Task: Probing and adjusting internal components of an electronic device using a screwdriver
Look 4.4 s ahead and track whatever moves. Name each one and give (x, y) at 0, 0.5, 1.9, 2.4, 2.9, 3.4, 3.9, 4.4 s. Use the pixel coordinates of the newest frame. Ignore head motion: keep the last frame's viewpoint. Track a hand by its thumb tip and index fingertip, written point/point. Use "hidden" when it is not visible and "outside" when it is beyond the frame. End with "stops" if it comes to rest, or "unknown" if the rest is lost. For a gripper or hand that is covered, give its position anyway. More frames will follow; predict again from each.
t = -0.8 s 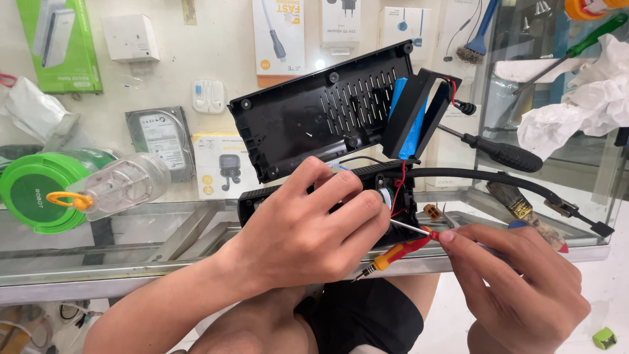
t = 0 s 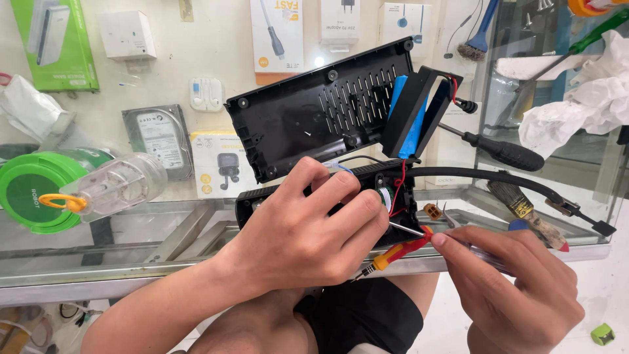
clear-handled screwdriver with red collar: (454, 243) (455, 245) (467, 209) (464, 209) (461, 211) (449, 214) (438, 211) (433, 212)
left hand: (383, 201)/(357, 223) (390, 210)/(373, 217) (368, 194)/(360, 210) (366, 192)/(359, 209) (363, 193)/(356, 209) (366, 195)/(353, 211) (352, 193)/(345, 215) (355, 194)/(342, 218)
right hand: (453, 233)/(437, 238) (453, 240)/(448, 241) (478, 214)/(451, 203) (479, 219)/(448, 203) (471, 221)/(445, 205) (444, 212)/(442, 209) (444, 201)/(432, 203) (450, 205)/(455, 234)

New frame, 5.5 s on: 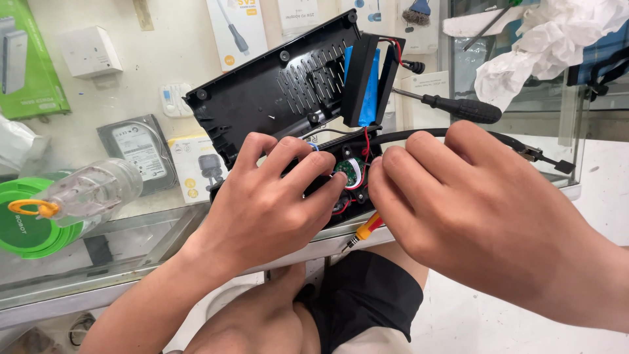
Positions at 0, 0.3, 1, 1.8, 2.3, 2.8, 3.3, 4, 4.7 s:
clear-handled screwdriver with red collar: (394, 181) (394, 183) (394, 175) (401, 177) (407, 179) (397, 177) (400, 176) (387, 171) (384, 174)
right hand: (394, 162)/(415, 182) (408, 170)/(405, 178) (405, 190)/(400, 181) (420, 174)/(406, 179) (425, 173)/(403, 179) (402, 167)/(393, 169) (382, 182)/(429, 202) (390, 174)/(406, 181) (371, 182)/(423, 193)

